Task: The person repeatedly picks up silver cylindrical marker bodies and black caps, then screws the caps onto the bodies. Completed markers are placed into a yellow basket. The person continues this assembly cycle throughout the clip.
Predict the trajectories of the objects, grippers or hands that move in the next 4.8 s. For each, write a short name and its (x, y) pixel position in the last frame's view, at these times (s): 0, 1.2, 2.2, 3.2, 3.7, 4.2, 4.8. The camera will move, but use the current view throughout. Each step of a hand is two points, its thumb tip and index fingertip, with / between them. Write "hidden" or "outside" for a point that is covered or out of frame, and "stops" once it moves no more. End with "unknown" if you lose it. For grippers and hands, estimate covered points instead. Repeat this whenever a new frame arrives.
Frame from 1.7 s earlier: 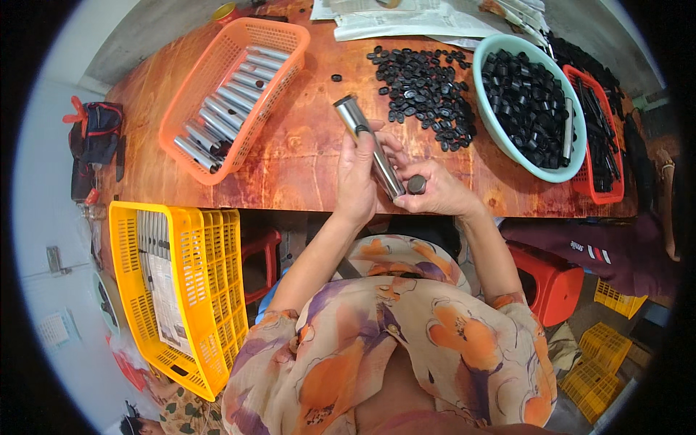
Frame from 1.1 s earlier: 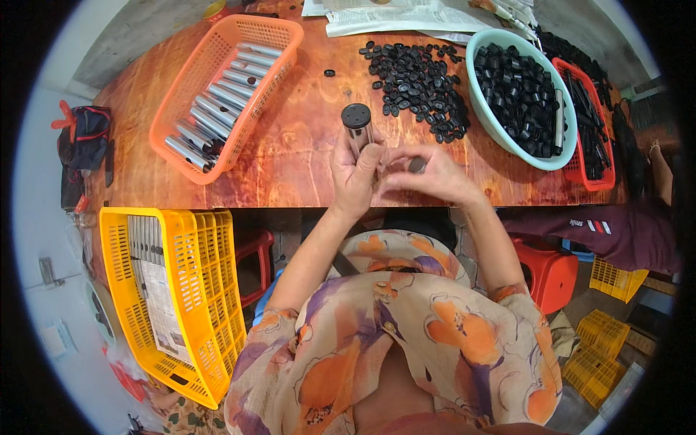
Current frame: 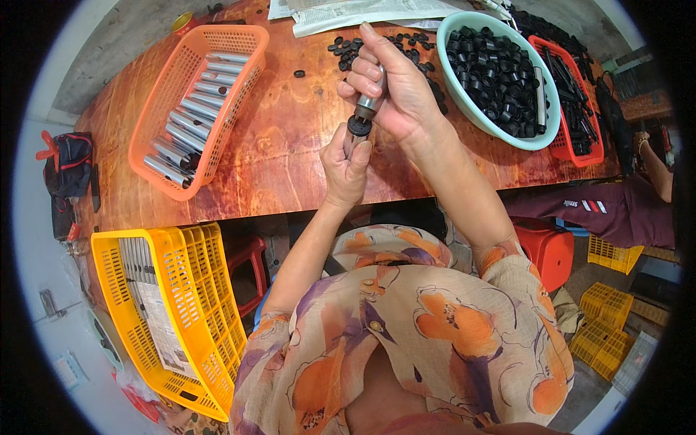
silver tube with black end cap: (356, 136) (358, 135) (363, 159) (158, 202) (150, 303) (147, 292) hidden
short steel cylindrical tool: (372, 92) (374, 88) (368, 121) (419, 89) (437, 130) (435, 129) hidden
left hand: (369, 139)/(362, 144) (372, 135)/(358, 145) (391, 158)/(376, 159) (171, 209)/(159, 201) (153, 309)/(152, 309) (150, 298)/(152, 302) (136, 297)/(136, 303)
right hand: (373, 27)/(382, 58) (352, 43)/(351, 64) (347, 100)/(365, 113) (419, 15)/(435, 55) (430, 77)/(444, 104) (432, 76)/(443, 106) (509, 64)/(503, 72)

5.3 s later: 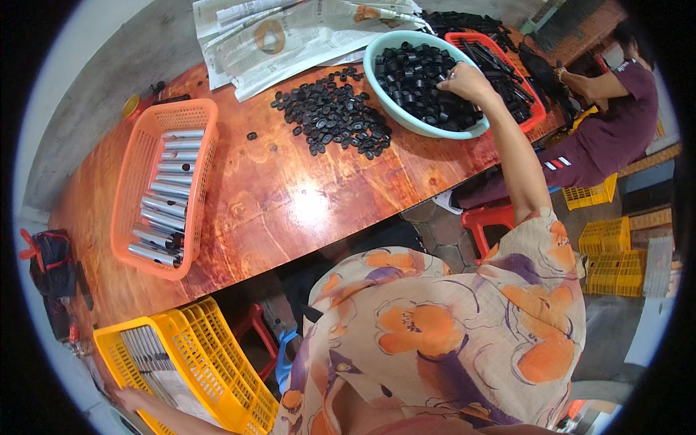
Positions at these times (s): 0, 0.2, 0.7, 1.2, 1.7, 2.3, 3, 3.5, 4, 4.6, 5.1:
silver tube with black end cap: (452, 75) (464, 78) (478, 80) (306, 167) (309, 188) (308, 185) (309, 180) (310, 179) (310, 180) hidden hidden
short steel cylindrical tool: hidden hidden hidden (370, 169) (317, 143) (320, 143) (323, 140) (321, 141) (313, 136) (312, 178) (317, 167)
left hand: (114, 387)/(118, 386) (77, 333)/(75, 330) (280, 141)/(281, 134) (313, 151)/(315, 150) (328, 181)/(313, 186) (323, 177)/(313, 182) (326, 172)/(312, 175) (327, 170)/(309, 173) (324, 172)/(306, 172) (335, 217)/(327, 204) (329, 212)/(313, 192)
right hand: (441, 88)/(453, 84) (451, 94)/(464, 91) (474, 95)/(484, 101) (353, 184)/(354, 172) (310, 83)/(323, 111) (310, 86)/(324, 110) (313, 81)/(332, 110) (303, 91)/(314, 114) (282, 107)/(297, 128) (288, 209)/(309, 204) (279, 195)/(310, 198)

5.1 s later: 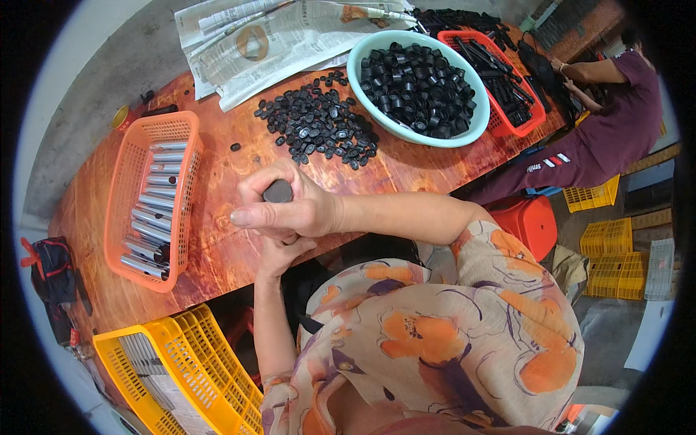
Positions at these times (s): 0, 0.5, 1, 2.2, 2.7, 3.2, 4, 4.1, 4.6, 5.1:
silver tube with black end cap: hidden (294, 229) (135, 346) (173, 392) (168, 386) (168, 386) hidden hidden hidden hidden
short steel cylindrical tool: (278, 194) (289, 182) (362, 178) (376, 172) (382, 169) (377, 168) (356, 184) (348, 187) (278, 94) hidden
left hand: (310, 227)/(293, 207) (311, 209)/(309, 215) (137, 352)/(140, 342) (173, 409)/(184, 410) (161, 415)/(163, 406) (161, 416)/(162, 409) (111, 396)/(111, 391) (98, 374)/(95, 367) (201, 321)/(189, 298) (222, 312)/(211, 289)
right hand: (240, 227)/(275, 225) (251, 202)/(271, 201) (344, 131)/(357, 151) (365, 124)/(372, 149) (369, 122)/(378, 146) (368, 121)/(367, 146) (339, 148)/(352, 164) (323, 159)/(337, 168) (292, 104)/(289, 96) (355, 181)/(357, 174)

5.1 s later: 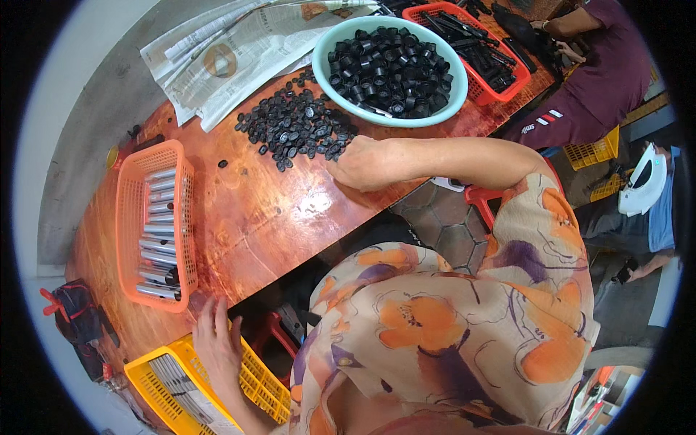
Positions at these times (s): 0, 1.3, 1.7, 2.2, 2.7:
short steel cylindrical tool: hidden (248, 157) (256, 176) stops
left hand: (235, 322)/(220, 302) (304, 301)/(286, 284) (304, 287)/(305, 285) (306, 293)/(302, 295) (284, 185)/(243, 214)
right hand: (341, 175)/(342, 168) (254, 165)/(246, 157) (324, 220)/(328, 207) (333, 221)/(342, 214) (424, 203)/(429, 199)

